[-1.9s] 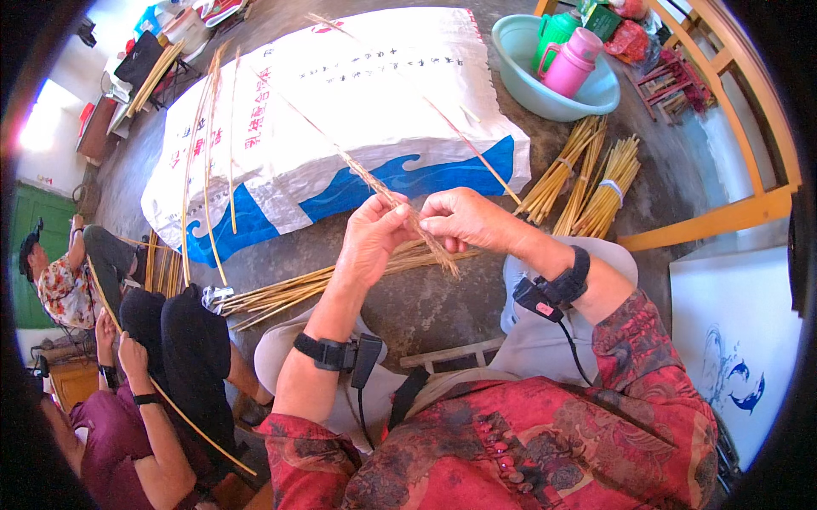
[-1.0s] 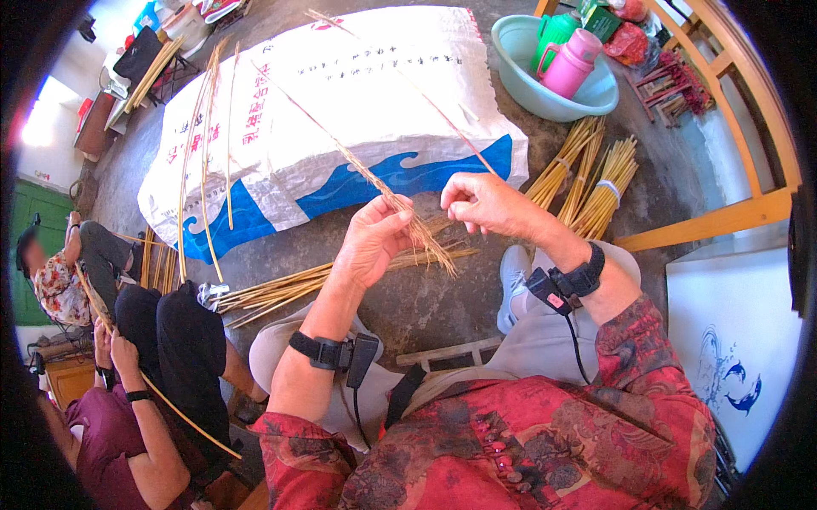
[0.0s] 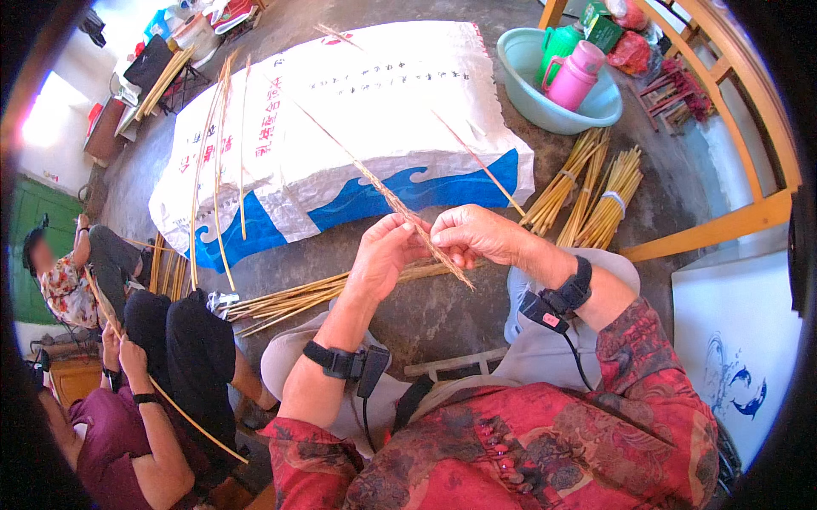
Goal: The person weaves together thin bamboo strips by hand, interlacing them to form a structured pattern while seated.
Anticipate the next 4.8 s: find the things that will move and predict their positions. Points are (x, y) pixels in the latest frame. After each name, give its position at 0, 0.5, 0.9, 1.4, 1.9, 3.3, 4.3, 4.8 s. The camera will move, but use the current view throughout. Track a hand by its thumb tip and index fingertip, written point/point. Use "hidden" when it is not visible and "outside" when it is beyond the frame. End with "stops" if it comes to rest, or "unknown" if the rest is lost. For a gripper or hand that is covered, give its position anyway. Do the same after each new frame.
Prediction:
dried straw stalk with frayed tassel: (370, 177) (372, 178) (372, 182) (376, 188) (376, 188) (384, 195) (383, 195) (379, 190)
left hand: (409, 221)/(419, 219) (411, 223)/(410, 227) (416, 232)/(415, 233) (418, 236)/(422, 236) (418, 226)/(420, 232) (421, 224)/(422, 228) (429, 228)/(429, 232) (418, 219)/(419, 221)
right hand: (437, 238)/(440, 246) (436, 236)/(440, 243) (428, 234)/(430, 241) (432, 239)/(436, 246) (438, 236)/(443, 240) (434, 241)/(440, 244) (452, 247)/(446, 239) (479, 239)/(475, 239)

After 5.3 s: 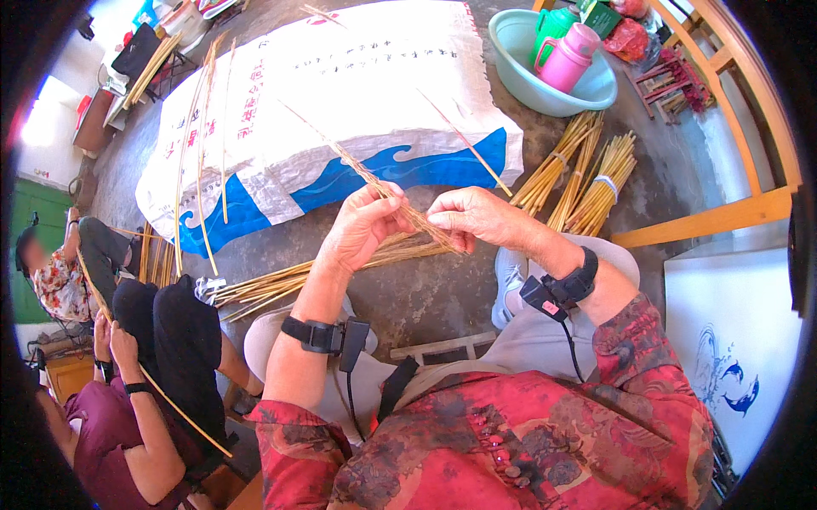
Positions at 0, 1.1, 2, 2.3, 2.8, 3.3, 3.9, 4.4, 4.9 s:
dried straw stalk with frayed tassel: (359, 168) (367, 169) (375, 174) (374, 172) (370, 171) (371, 170) (368, 168) (369, 171) (361, 166)
left hand: (396, 197)/(401, 193) (407, 212)/(413, 205) (418, 211)/(423, 209) (425, 213)/(428, 212) (428, 216)/(429, 215) (425, 221)/(431, 217) (421, 211)/(430, 214) stops
right hand: (435, 219)/(435, 230) (431, 209)/(432, 222) (437, 219)/(439, 221) (435, 211)/(439, 214) (441, 220)/(438, 217) (442, 215)/(435, 211) (443, 212)/(438, 210) (448, 211)/(443, 204) (458, 186)/(455, 192)

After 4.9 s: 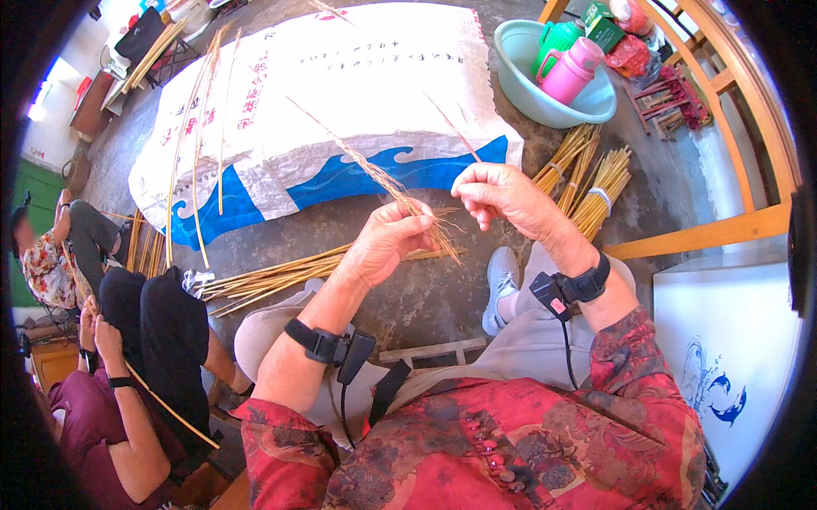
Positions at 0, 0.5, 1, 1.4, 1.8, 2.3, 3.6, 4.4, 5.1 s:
dried straw stalk with frayed tassel: (365, 164) (360, 163) (363, 170) (380, 157) (392, 179) (376, 148) (341, 154) (309, 113) (471, 155)
left hand: (427, 216)/(429, 215) (425, 220)/(427, 218) (445, 242)/(444, 244) (457, 245)/(454, 257) (383, 174)/(396, 169) (372, 149)/(377, 151) (337, 140)/(344, 139) (322, 142)/(341, 132) (380, 186)/(380, 176)
right hand: (462, 190)/(457, 196) (445, 229)/(447, 233) (449, 190)/(447, 195) (430, 196)/(426, 203) (439, 211)/(427, 227) (438, 231)/(438, 240) (435, 257)/(427, 258) (443, 277)/(440, 269) (571, 123)/(565, 100)

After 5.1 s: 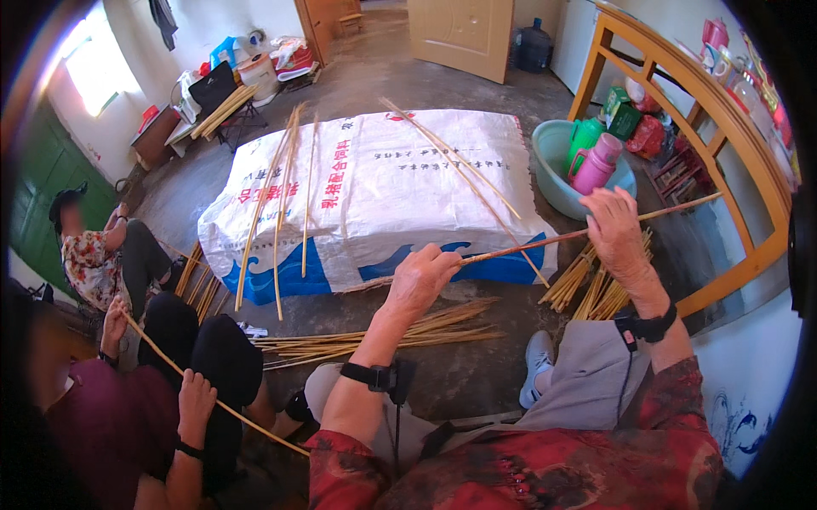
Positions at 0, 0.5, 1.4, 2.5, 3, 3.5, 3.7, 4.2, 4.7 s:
dried straw stalk with frayed tassel: (530, 246) (589, 235) (456, 155) (463, 192) stops
dried straw stalk with frayed tassel: hidden hidden hidden hidden hidden hidden (388, 350) (423, 331) (485, 304)
left hand: (454, 270)/(454, 261) (392, 248)/(384, 221) (434, 295)/(433, 277) (384, 265)/(383, 256) (361, 266)/(364, 263) (368, 263)/(371, 262) (375, 260)/(379, 255) (407, 262)/(407, 259) (486, 312)/(485, 298)
right hand: (595, 218)/(590, 201) (633, 258)/(632, 251) (519, 196)/(513, 187) (425, 306)/(422, 303) (450, 337)/(452, 338) (440, 344)/(436, 341) (440, 339)/(440, 339) (467, 328)/(471, 325) (568, 291)/(568, 284)

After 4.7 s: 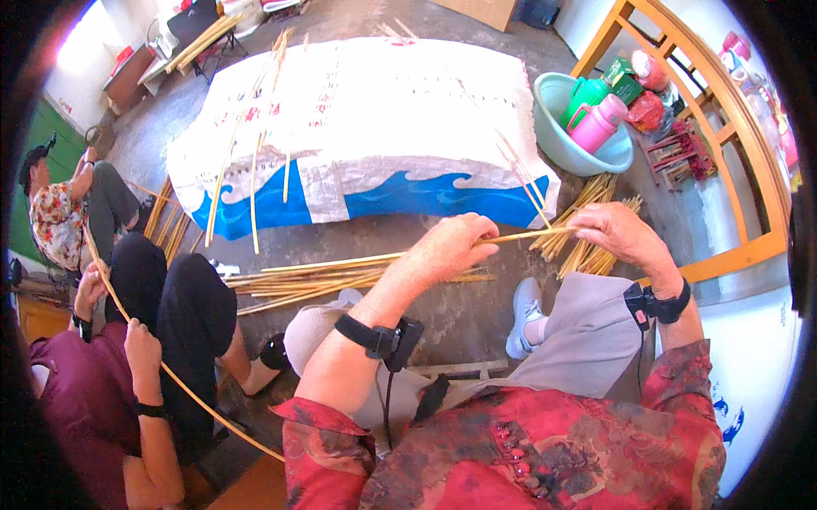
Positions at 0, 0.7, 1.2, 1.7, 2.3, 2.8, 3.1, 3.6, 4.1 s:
dried straw stalk with frayed tassel: (492, 241) (629, 131) (477, 91) (433, 136) (451, 150) (453, 153) (455, 152) (442, 152) (428, 157)
left hand: (494, 249)/(492, 234) (512, 251)/(517, 248) (460, 146)/(479, 147) (434, 146)/(442, 147) (454, 157)/(458, 163) (459, 165)/(460, 172) (466, 167)/(462, 176) (454, 166)/(451, 173) (440, 158)/(441, 170)
right hand: (580, 237)/(578, 230) (692, 200)/(686, 200) (509, 199)/(489, 210) (481, 169)/(460, 198) (486, 191)/(476, 201) (483, 194)/(478, 203) (479, 204)/(474, 210) (479, 215)/(466, 216) (489, 216)/(475, 217)

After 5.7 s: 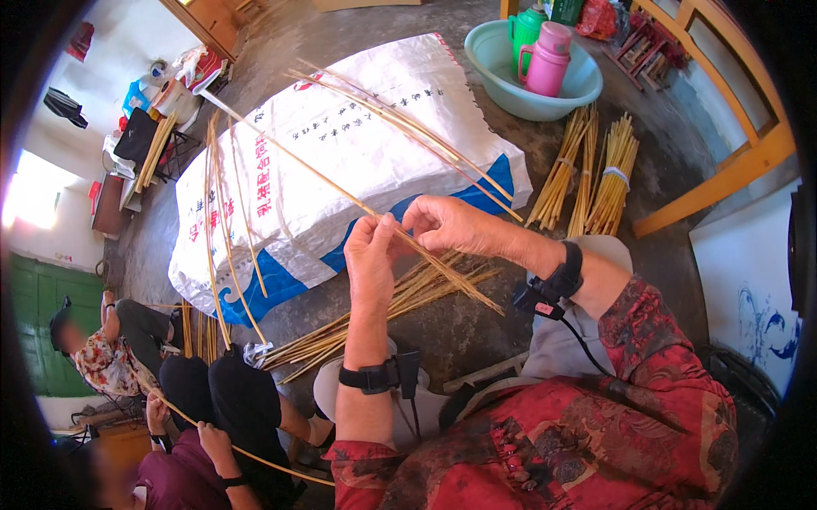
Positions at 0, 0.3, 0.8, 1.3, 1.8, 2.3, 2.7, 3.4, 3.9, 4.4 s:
dried straw stalk with frayed tassel: (364, 208) (363, 209) (363, 209) (360, 191) (370, 201) (365, 203) (365, 189) (377, 206) (376, 204) (381, 198)
left hand: (388, 217)/(392, 225) (380, 217)/(385, 222) (390, 223)/(390, 216) (402, 224)/(398, 219) (401, 224)/(403, 220) (396, 223)/(402, 215) (404, 223)/(405, 219) (404, 221)/(408, 222) (402, 221)/(406, 224) (412, 224)/(412, 228)
right hand: (420, 243)/(408, 231) (421, 241)/(409, 232) (432, 236)/(418, 231) (425, 245)/(424, 242) (431, 242)/(425, 245) (432, 239)/(422, 239) (428, 241)/(425, 240) (428, 236)/(427, 242) (426, 237)/(427, 243) (431, 246)/(431, 249)

